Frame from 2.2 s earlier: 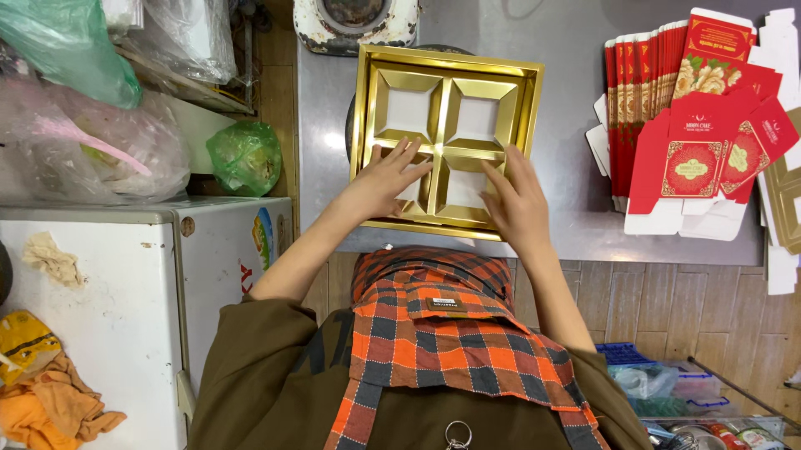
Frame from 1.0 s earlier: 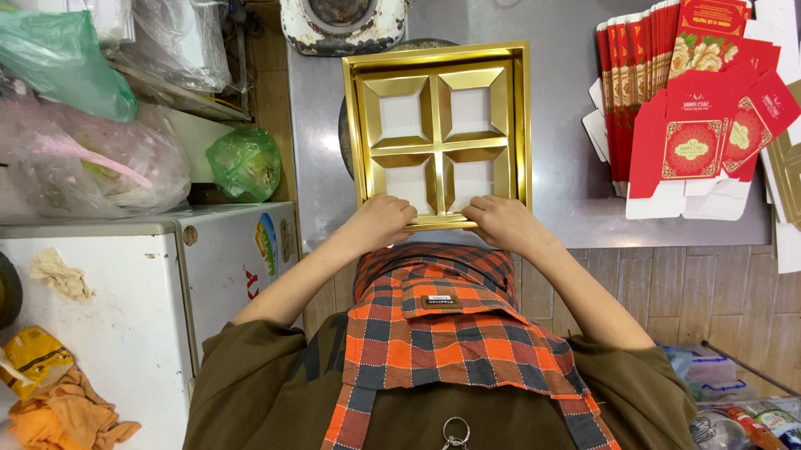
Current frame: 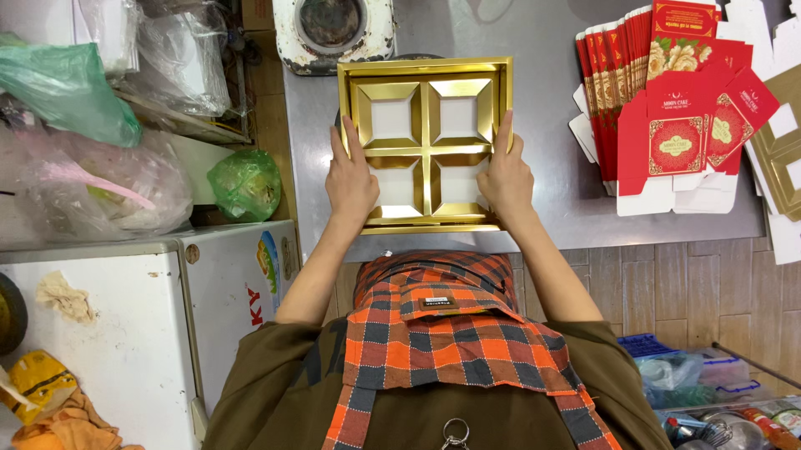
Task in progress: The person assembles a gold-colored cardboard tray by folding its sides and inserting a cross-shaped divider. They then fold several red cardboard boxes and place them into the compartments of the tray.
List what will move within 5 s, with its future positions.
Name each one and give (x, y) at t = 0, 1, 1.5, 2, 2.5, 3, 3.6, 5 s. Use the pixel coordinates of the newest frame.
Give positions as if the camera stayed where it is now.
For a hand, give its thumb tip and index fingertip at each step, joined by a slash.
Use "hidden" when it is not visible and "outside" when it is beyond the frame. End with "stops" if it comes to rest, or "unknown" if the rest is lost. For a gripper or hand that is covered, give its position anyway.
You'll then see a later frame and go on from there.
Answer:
red mooncake box: (673, 146) (673, 146) (673, 146) (685, 147) (690, 126) (585, 207) (548, 187) (522, 204)
left hand: (360, 176)/(344, 120) (380, 75)/(391, 53) (438, 167)/(446, 127) (440, 163)/(442, 143) (483, 180)/(495, 137) (547, 212)/(550, 177) (515, 202)/(526, 173) (498, 169)/(504, 133)
right hand: (491, 172)/(514, 112) (463, 81)/(464, 36) (473, 97)/(490, 53) (606, 146)/(679, 126) (681, 160)/(692, 142) (577, 223)/(575, 197) (545, 231)/(555, 180) (541, 184)/(594, 130)

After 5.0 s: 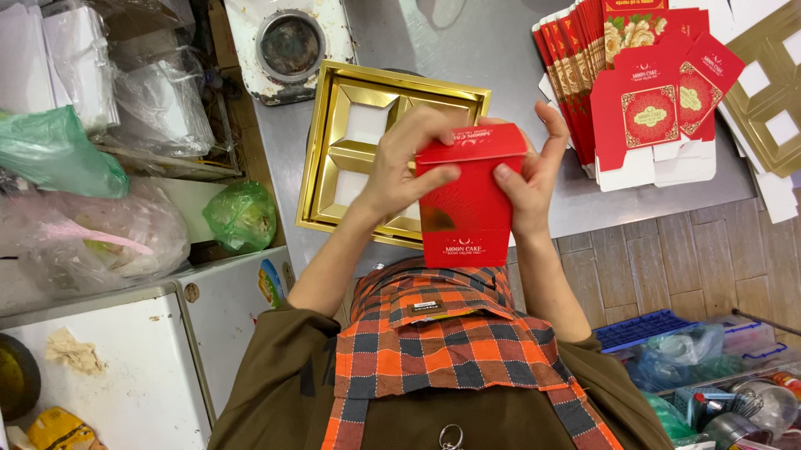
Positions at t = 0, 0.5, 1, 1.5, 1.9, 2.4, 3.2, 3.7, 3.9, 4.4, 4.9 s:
red mooncake box: (469, 190) (466, 197) (476, 192) (441, 166) (457, 197) (452, 186) (443, 210) (439, 209) (439, 210) (453, 194) (446, 203)
left hand: (449, 161)/(449, 125) (454, 153)/(461, 140) (461, 180)/(458, 149) (396, 147)/(412, 98) (439, 178)/(432, 149) (448, 180)/(464, 147) (432, 189)/(457, 160) (431, 183)/(444, 164) (437, 189)/(449, 167) (444, 190)/(430, 152) (420, 175)/(423, 168)
right hand: (496, 168)/(540, 107) (490, 186)/(519, 117) (524, 169)/(528, 136) (451, 258)/(460, 231) (483, 182)/(494, 148) (468, 186)/(521, 121) (468, 198)/(483, 134) (463, 207)/(462, 154) (461, 213)/(459, 156) (492, 186)/(509, 155) (480, 206)/(488, 167)

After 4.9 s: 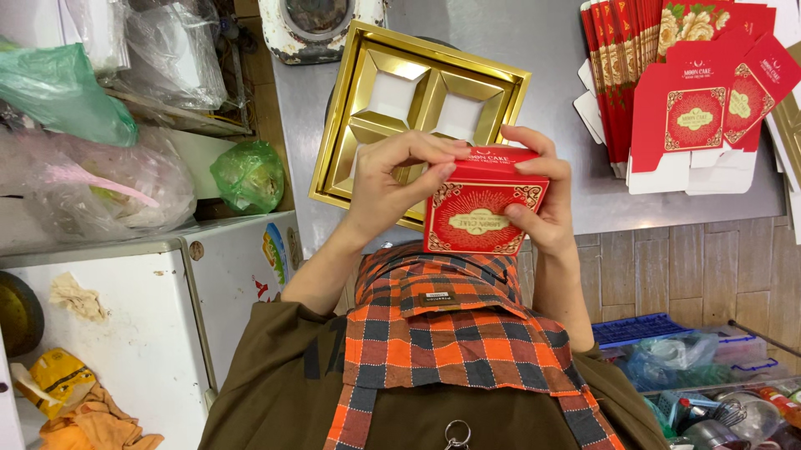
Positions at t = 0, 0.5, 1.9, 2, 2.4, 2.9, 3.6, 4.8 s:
red mooncake box: (483, 204) (488, 151) (462, 167) (457, 164) (461, 187) (481, 172) (446, 119) (530, 114)
left hand: (450, 166)/(453, 159) (495, 223)/(447, 103) (476, 210)/(484, 122) (472, 210)/(479, 122) (468, 162)/(485, 116) (459, 134)/(466, 118) (410, 146)/(399, 87) (363, 163)/(325, 111)
right hand: (507, 205)/(522, 165) (508, 176)/(543, 155) (510, 177)/(518, 107) (496, 180)/(521, 101) (477, 190)/(497, 108) (536, 154)/(533, 136) (468, 184)/(522, 131) (494, 156)/(568, 85)

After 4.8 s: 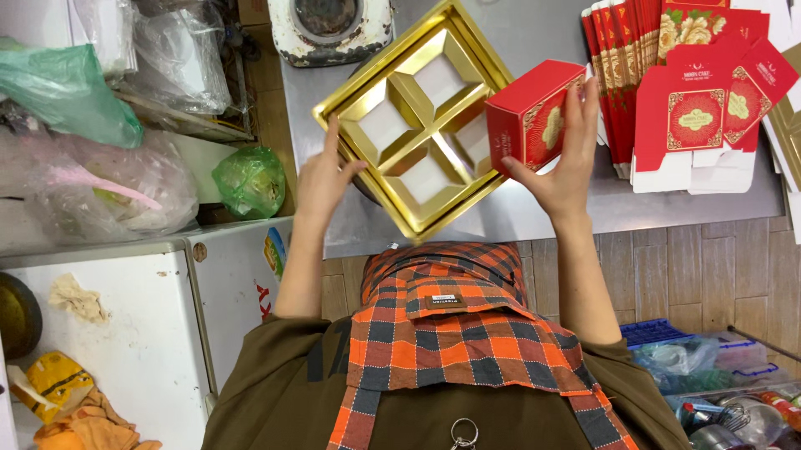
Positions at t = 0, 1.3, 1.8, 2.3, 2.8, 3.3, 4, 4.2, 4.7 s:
gold cardboard tray with divider: (428, 125) (412, 110) (457, 125) stops
red mooncake box: (536, 119) (486, 111) (403, 95) (401, 89) (405, 89) (407, 92) (416, 90) stops
left hand: (369, 165)/(332, 113) (358, 125)/(302, 67) (397, 157)/(361, 101) (394, 156)/(366, 94) (394, 157)/(369, 93) (395, 158)/(368, 95) (438, 120)/(463, 76) (441, 117)/(456, 77) (439, 117)/(451, 82)
right hand: (500, 159)/(574, 90) (491, 151)/(497, 81) (434, 124)/(389, 81) (427, 127)/(392, 86) (427, 128)/(394, 89) (427, 127)/(393, 96) (480, 149)/(473, 85) (476, 139)/(469, 110) (473, 137)/(464, 117)

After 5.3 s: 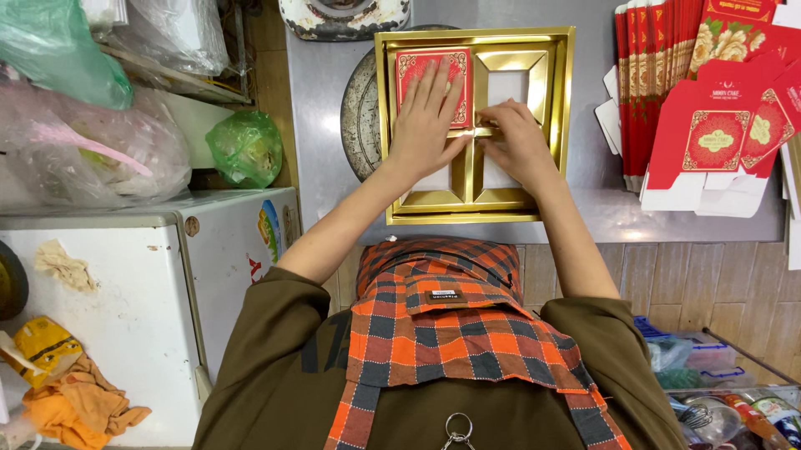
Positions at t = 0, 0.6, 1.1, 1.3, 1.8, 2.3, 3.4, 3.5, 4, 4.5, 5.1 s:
red mooncake box: (715, 141) (722, 144) (756, 130) (597, 153) (548, 193) (527, 160) (509, 208) (509, 208) (507, 206) (517, 200) (512, 175)
left hand: (467, 133)/(457, 73) (478, 116)/(478, 56) (502, 127)/(510, 81) (565, 154)/(569, 98) (529, 199)/(548, 168) (506, 154)/(494, 55) (501, 147)/(511, 132) (492, 153)/(506, 141) (490, 164)/(498, 156) (498, 169)/(509, 141) (481, 167)/(481, 67)
right hand: (483, 142)/(481, 115) (633, 139)/(711, 124) (762, 148)/(779, 123) (622, 179)/(629, 169) (582, 222)/(544, 146) (544, 162)/(580, 121) (537, 181)/(575, 129) (534, 182)/(566, 129) (534, 182)/(548, 138) (573, 168)/(571, 146) (511, 218)/(561, 163)

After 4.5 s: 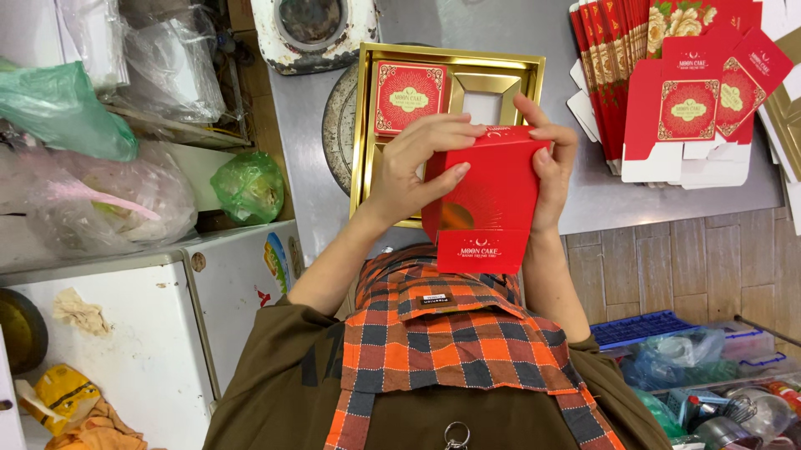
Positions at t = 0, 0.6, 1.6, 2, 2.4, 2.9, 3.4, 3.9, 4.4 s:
red mooncake box: (484, 191) (473, 168) (463, 187) (463, 195) (461, 201) (472, 187) (469, 196) (479, 193) (476, 190)
left hand: (467, 166)/(471, 138) (451, 167)/(435, 75) (462, 161)/(475, 133) (453, 164)/(469, 139) (457, 175)/(480, 143) (448, 170)/(441, 141) (433, 169)/(431, 161) (444, 169)/(430, 148) (444, 167)/(444, 165)
right hand: (540, 154)/(535, 135) (483, 210)/(521, 150) (482, 181)/(519, 115) (485, 191)/(502, 132) (482, 193)/(485, 142) (506, 180)/(519, 144) (506, 194)/(511, 146) (520, 187)/(527, 151) (519, 194)/(533, 161)

